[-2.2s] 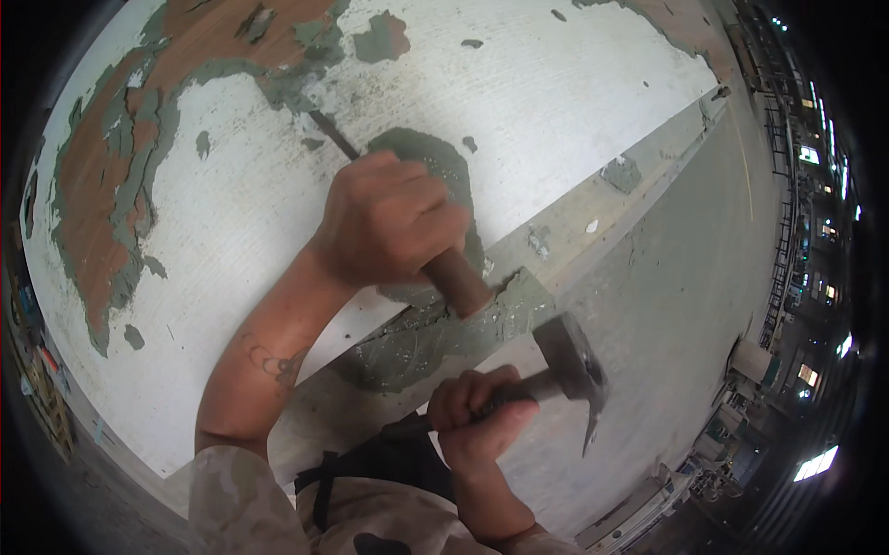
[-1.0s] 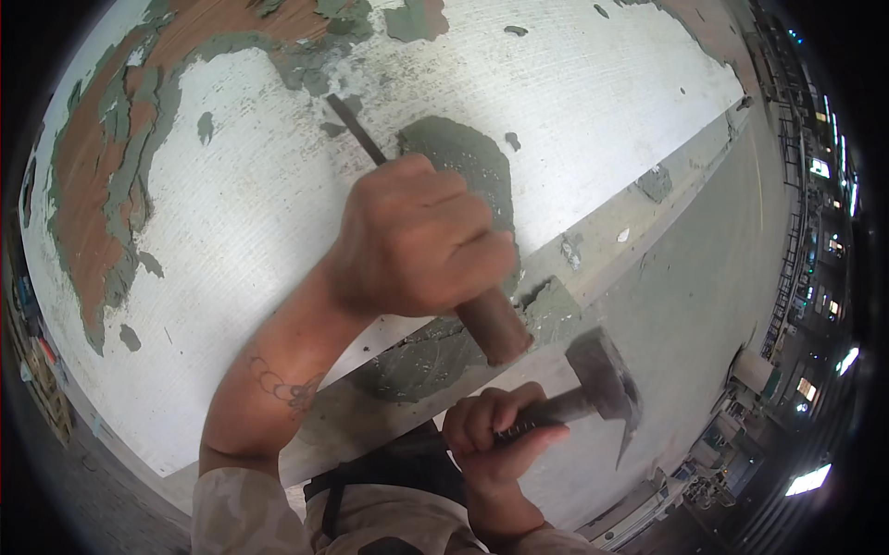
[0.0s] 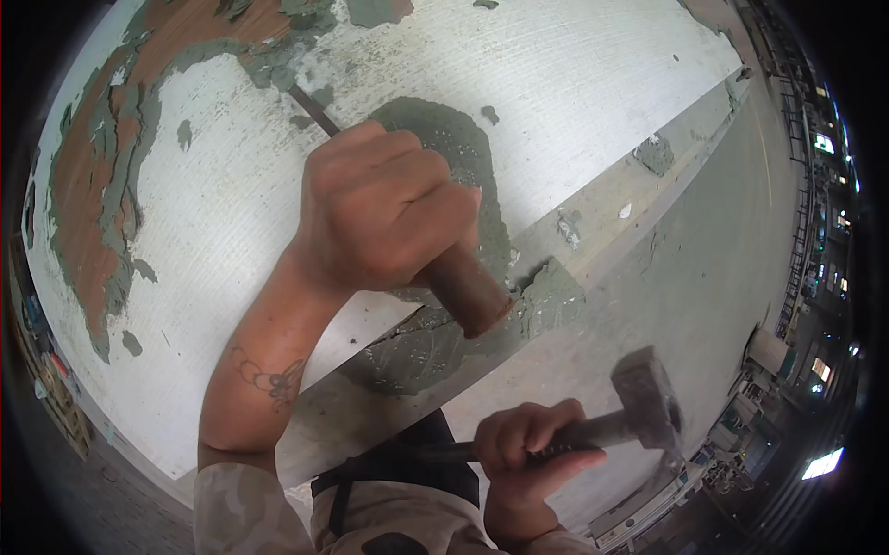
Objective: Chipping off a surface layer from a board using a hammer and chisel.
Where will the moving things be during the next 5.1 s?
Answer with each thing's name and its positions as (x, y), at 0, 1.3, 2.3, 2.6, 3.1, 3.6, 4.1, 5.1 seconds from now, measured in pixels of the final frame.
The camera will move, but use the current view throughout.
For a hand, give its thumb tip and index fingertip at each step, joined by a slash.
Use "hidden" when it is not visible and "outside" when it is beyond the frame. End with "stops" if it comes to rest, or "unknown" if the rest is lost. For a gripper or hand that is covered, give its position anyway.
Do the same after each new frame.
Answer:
chisel with brown wooden handle: (454, 277) (440, 276) (427, 249) (402, 231) (402, 243) (397, 277) (379, 274) (376, 326)
claw hammer with black handle: (601, 430) (557, 387) (540, 367) (475, 376) (523, 380) (557, 384) (452, 387) (493, 402)
left hand: (451, 185)/(429, 214) (448, 201)/(424, 222) (437, 180)/(405, 200) (430, 185)/(400, 186) (418, 166)/(390, 188) (395, 199)/(372, 221) (392, 209)/(364, 212) (394, 229)/(369, 254)
right hand: (613, 462)/(531, 438) (562, 427)/(484, 401) (539, 421)/(487, 397) (456, 429)/(440, 412) (526, 419)/(470, 390) (549, 415)/(501, 397) (448, 436)/(424, 396) (489, 437)/(439, 416)

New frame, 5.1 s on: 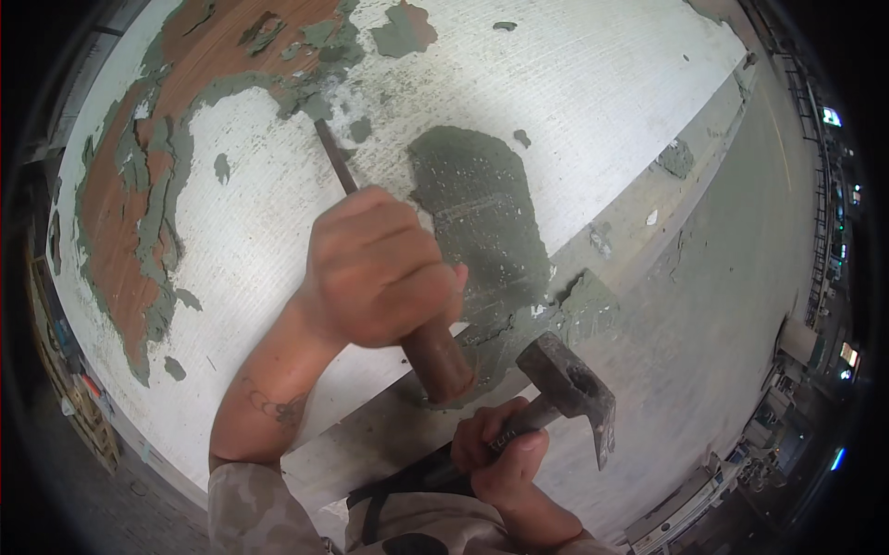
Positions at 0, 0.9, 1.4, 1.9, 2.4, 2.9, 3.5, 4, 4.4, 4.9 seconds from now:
chisel with brown wooden handle: (429, 348) (441, 336) (439, 353) (490, 276) (489, 205) (497, 208) (506, 208) (518, 173) (533, 166) (522, 164)
claw hammer with black handle: (538, 412) (538, 456) (554, 451) (587, 439) (602, 417) (687, 403) (616, 350) (641, 327) (711, 370) (588, 284)
left hand: (440, 256)/(420, 282) (440, 251)/(423, 272) (450, 267)/(428, 289) (525, 278)/(492, 246) (508, 159)/(493, 167) (513, 154)/(497, 163) (514, 145)/(495, 158) (523, 122)/(504, 135) (533, 114)/(518, 126) (526, 116)/(508, 124)
right hand: (536, 445)/(486, 428) (473, 459)/(491, 437) (493, 470)/(500, 446) (568, 449)/(567, 451) (585, 428)/(582, 440) (683, 438)/(636, 420) (614, 363)/(554, 364) (643, 337)/(581, 336) (706, 356)/(653, 351) (644, 322)/(565, 325)

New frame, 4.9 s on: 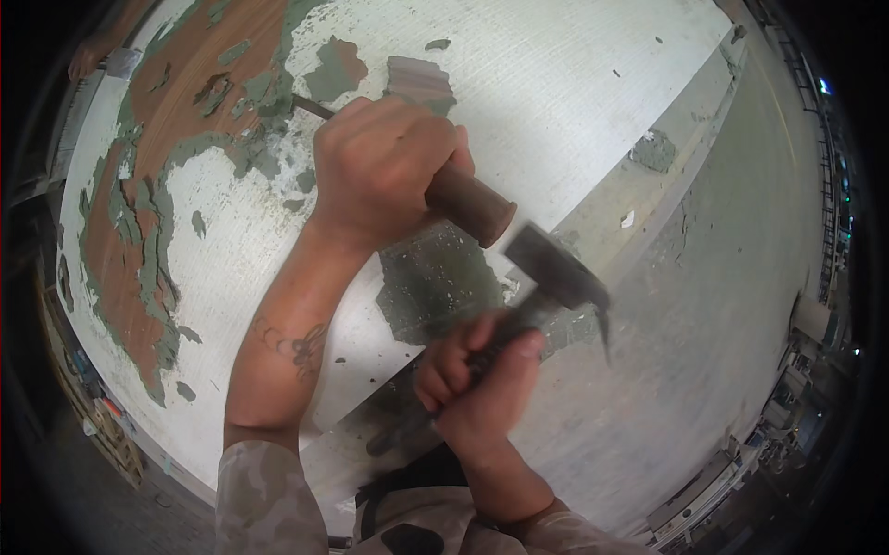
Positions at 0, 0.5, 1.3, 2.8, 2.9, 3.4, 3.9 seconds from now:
chisel with brown wooden handle: (456, 196) (442, 187) (456, 173) (459, 234) (462, 233) (431, 200) (425, 185)
claw hammer with black handle: (528, 314) (516, 311) (604, 336) (585, 299) (588, 298) (613, 303) (509, 327)
left hand: (458, 143)/(435, 158) (446, 142)/(429, 153) (445, 131)/(429, 138) (459, 178)/(432, 187) (464, 183)/(434, 191) (428, 141)/(405, 157) (425, 137)/(404, 149)
right hand: (588, 352)/(506, 353) (564, 341)/(481, 344) (570, 321)/(491, 329) (613, 311)/(537, 317) (622, 313)/(547, 318) (642, 321)/(566, 326) (523, 343)/(440, 342)

